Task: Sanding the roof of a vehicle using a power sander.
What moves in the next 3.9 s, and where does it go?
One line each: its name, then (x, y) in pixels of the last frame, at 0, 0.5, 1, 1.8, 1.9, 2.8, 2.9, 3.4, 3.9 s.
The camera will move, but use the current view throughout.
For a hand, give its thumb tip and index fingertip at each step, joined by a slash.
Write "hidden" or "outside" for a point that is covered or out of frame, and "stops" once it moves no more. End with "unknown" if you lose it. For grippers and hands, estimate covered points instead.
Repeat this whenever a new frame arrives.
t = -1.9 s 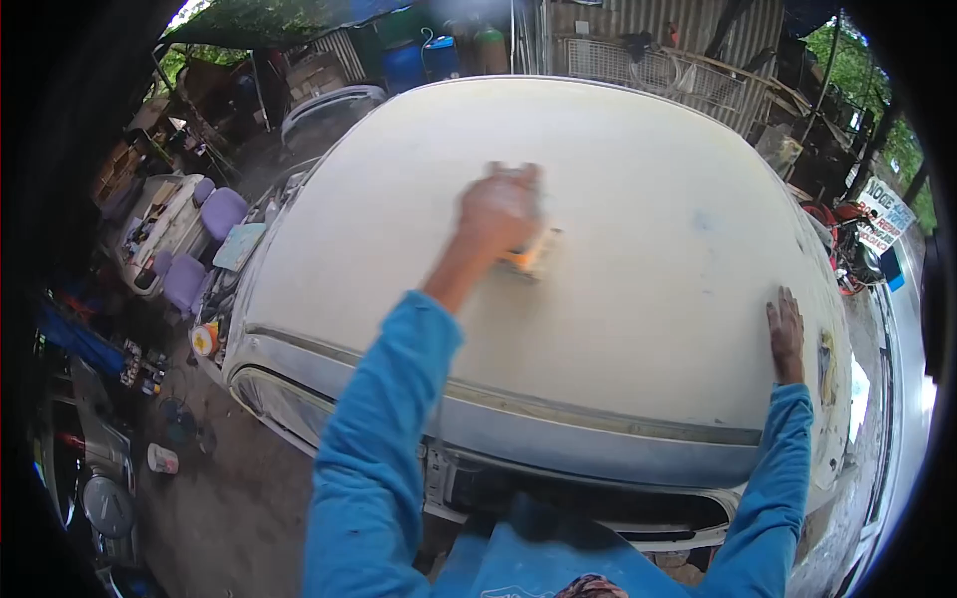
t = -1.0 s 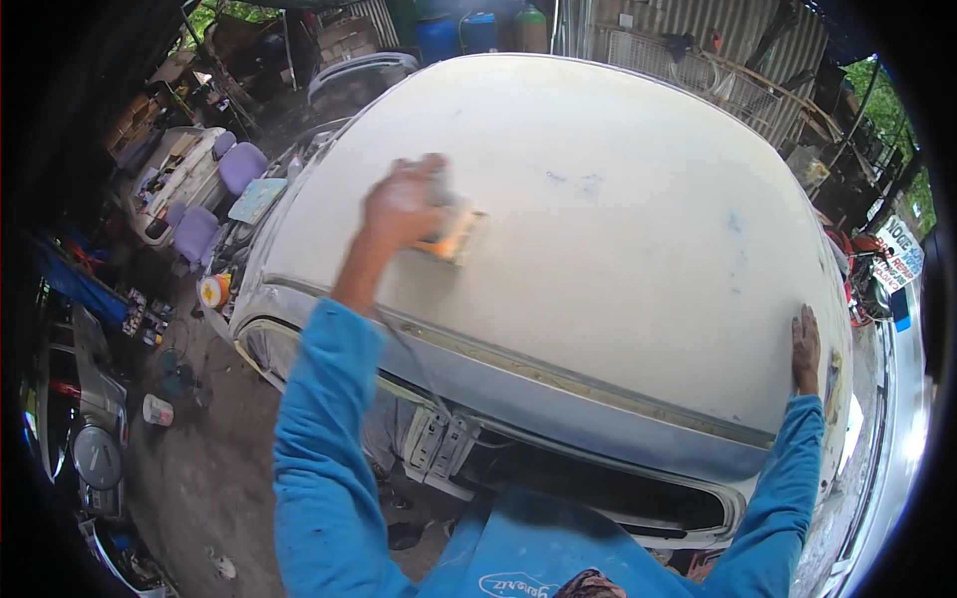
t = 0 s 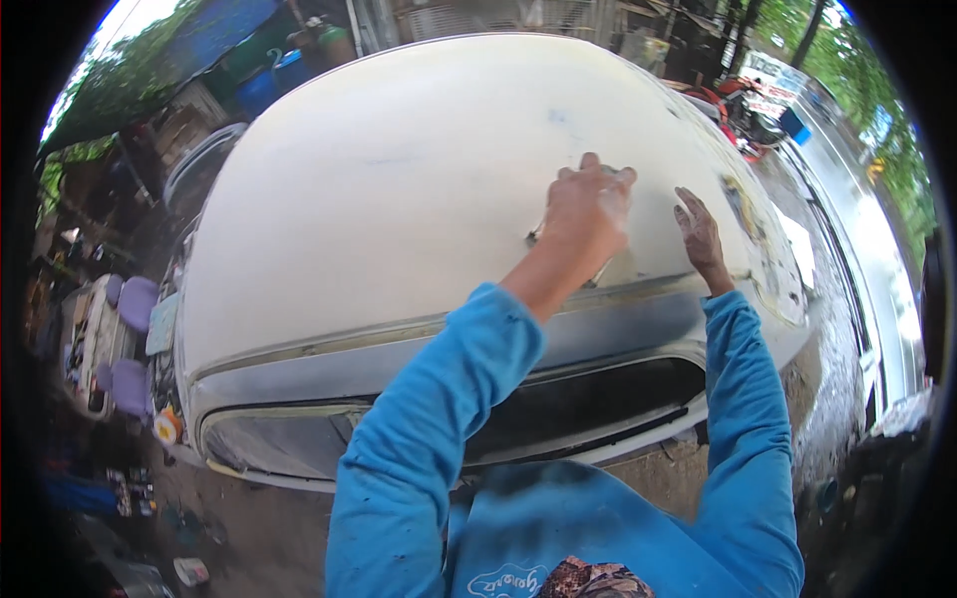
orange and gray corded power sander: (580, 224) (449, 262) (332, 295) (736, 244) (729, 220) (743, 237) (746, 234) (750, 251) (744, 255)
left hand: (613, 225)/(627, 182) (438, 255)/(441, 195) (307, 297)/(303, 239) (734, 233)/(751, 208) (731, 211)/(747, 187) (745, 228)/(761, 206) (748, 225)/(763, 205) (749, 241)/(766, 218) (738, 244)/(759, 223)
right hand: (680, 212)/(681, 192) (725, 284)/(724, 285) (724, 289)/(723, 285) (724, 299)/(734, 295) stops

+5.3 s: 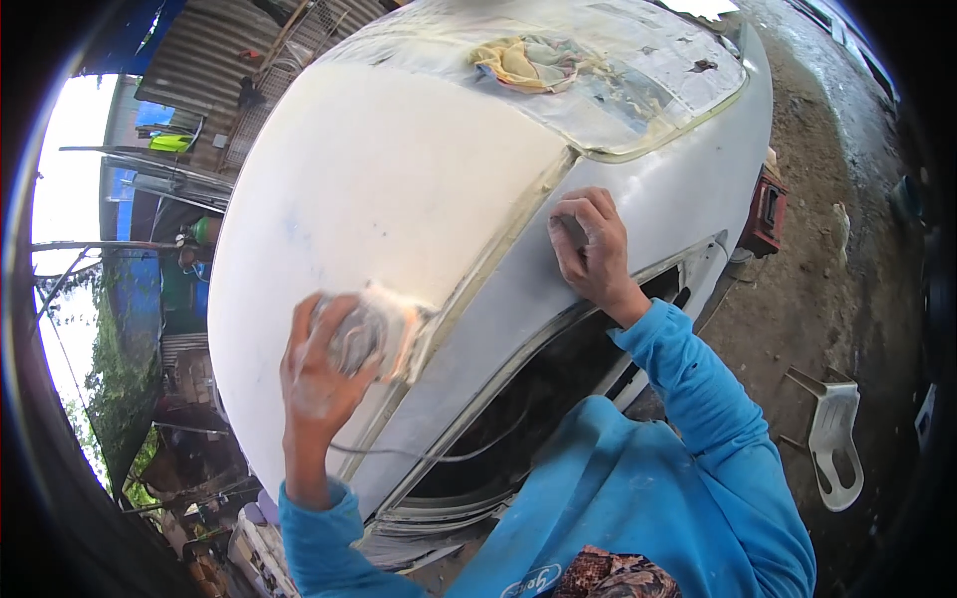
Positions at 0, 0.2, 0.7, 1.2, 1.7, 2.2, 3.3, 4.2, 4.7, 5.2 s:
orange and gray corded power sander: (377, 335) (358, 356) (489, 201) (490, 201) (537, 153) (389, 323) (338, 401) (326, 448) (355, 394) (376, 358)
left hand: (367, 362)/(351, 299) (349, 380)/(326, 324) (484, 228)/(505, 151) (483, 251)/(525, 170) (523, 194)/(567, 126) (381, 349)/(369, 286) (339, 407)/(305, 367) (340, 469)/(325, 450) (368, 417)/(378, 398) (386, 398)/(405, 366)
right hand: (558, 220)/(559, 212) (557, 219)/(558, 211) (556, 220)/(560, 209) (553, 225)/(559, 210) (556, 223)/(560, 210) (564, 216)/(563, 209) (561, 200)/(554, 190) (562, 199)/(556, 187) (552, 210)/(549, 198) (551, 214)/(545, 202)

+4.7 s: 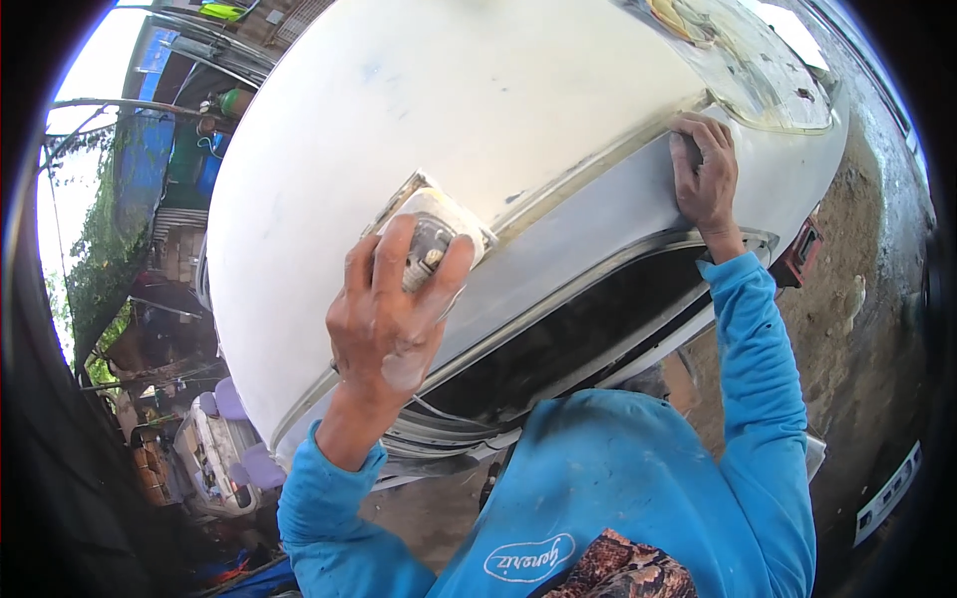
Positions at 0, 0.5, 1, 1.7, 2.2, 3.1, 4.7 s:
orange and gray corded power sander: (431, 239) (473, 202) (309, 362) (417, 230) (282, 362) (462, 168) (558, 0)
left hand: (430, 279)/(470, 246) (460, 260)/(514, 218) (315, 393)/(314, 385) (448, 251)/(478, 211) (283, 367)/(249, 335) (387, 200)/(329, 149) (308, 290)/(294, 274)
right hand: (679, 136)/(678, 124) (676, 138)/(674, 125) (684, 132)/(681, 120) (696, 122)/(691, 110) (703, 114)/(699, 104) (437, 159)/(445, 76) outside

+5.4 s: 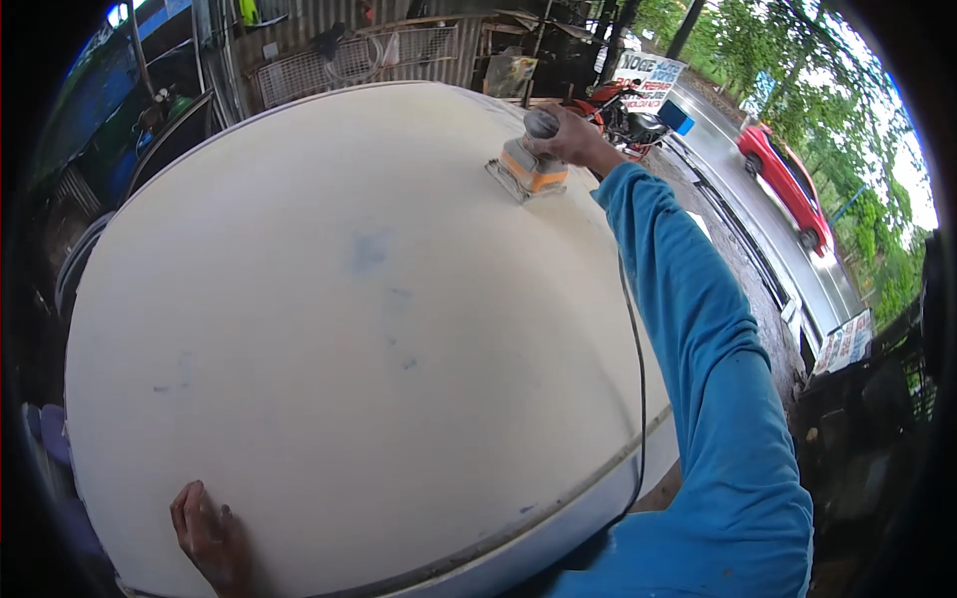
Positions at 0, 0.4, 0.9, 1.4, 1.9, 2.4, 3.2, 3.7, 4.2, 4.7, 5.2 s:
orange and gray corded power sander: (531, 161) (434, 137) (533, 137) (431, 134) (529, 135) (478, 142) (551, 162) (545, 168) (554, 185) (576, 193) (517, 206)
right hand: (525, 145)/(540, 110) (428, 120)/(435, 81) (526, 120)/(538, 94) (423, 117)/(425, 81) (517, 116)/(530, 93) (463, 115)/(478, 89) (543, 135)/(552, 119) (537, 142)/(542, 120) (553, 159)/(557, 135) (575, 168)/(577, 140) (517, 180)/(523, 145)

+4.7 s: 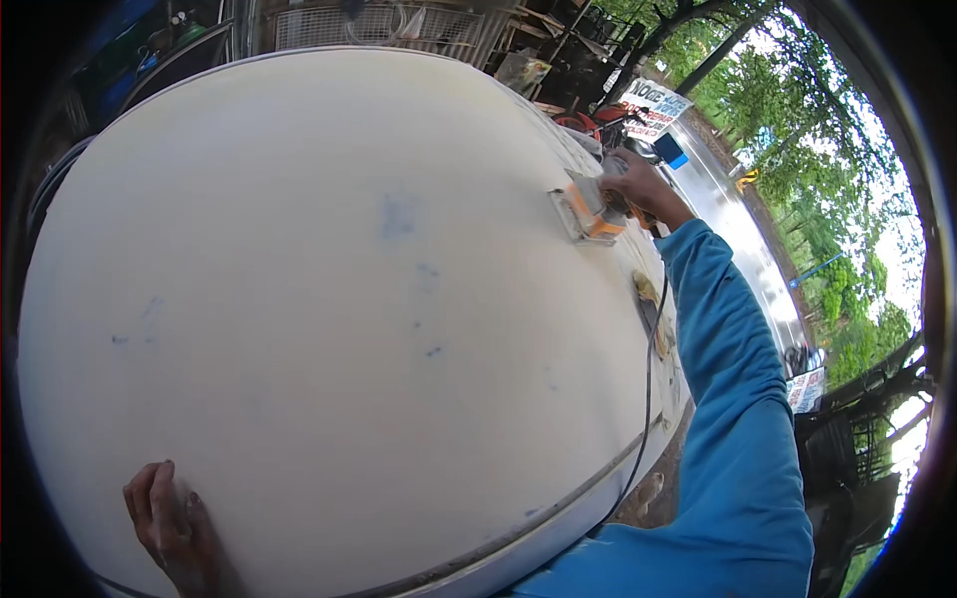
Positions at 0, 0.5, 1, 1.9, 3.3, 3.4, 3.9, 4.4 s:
orange and gray corded power sander: (594, 206) (544, 207) (609, 227) (622, 248) (619, 289) (639, 290) (601, 341) (654, 328)
left hand: (181, 503)/(161, 468) (181, 502)/(163, 466) (179, 499)/(161, 465) (178, 494)/(160, 463) (170, 492)/(153, 455) stops
right hand: (601, 183)/(605, 157) (554, 182)/(562, 149) (618, 204)/(627, 182) (631, 226)/(642, 204) (637, 271)/(642, 241) (653, 273)/(657, 247) (633, 329)/(633, 290) (669, 313)/(675, 286)

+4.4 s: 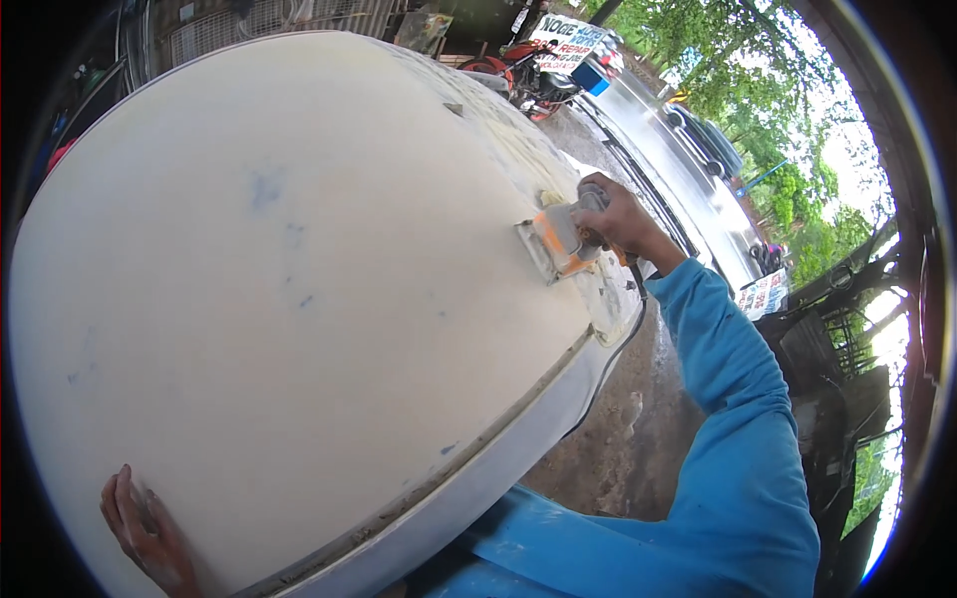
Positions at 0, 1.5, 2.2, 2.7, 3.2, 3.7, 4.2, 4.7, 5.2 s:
orange and gray corded power sander: (562, 238) (579, 261) (583, 290) (526, 314) (582, 287) (244, 486) (162, 511) (383, 277) (96, 359)
left hand: (140, 503)/(119, 472) (134, 496)/(116, 466) (136, 490)/(117, 462) (135, 487)/(116, 459) (142, 488)/(122, 457) (139, 499)/(109, 457) (128, 486)/(103, 451) (389, 238)/(379, 192) (74, 307)/(65, 272)
right hand: (574, 219)/(578, 191) (598, 243)/(603, 218) (603, 280)/(608, 245) (554, 299)/(556, 249) (597, 274)/(605, 240) (206, 475)/(191, 378) (318, 378)/(298, 343) (437, 179)/(435, 153) (456, 176)/(455, 155)

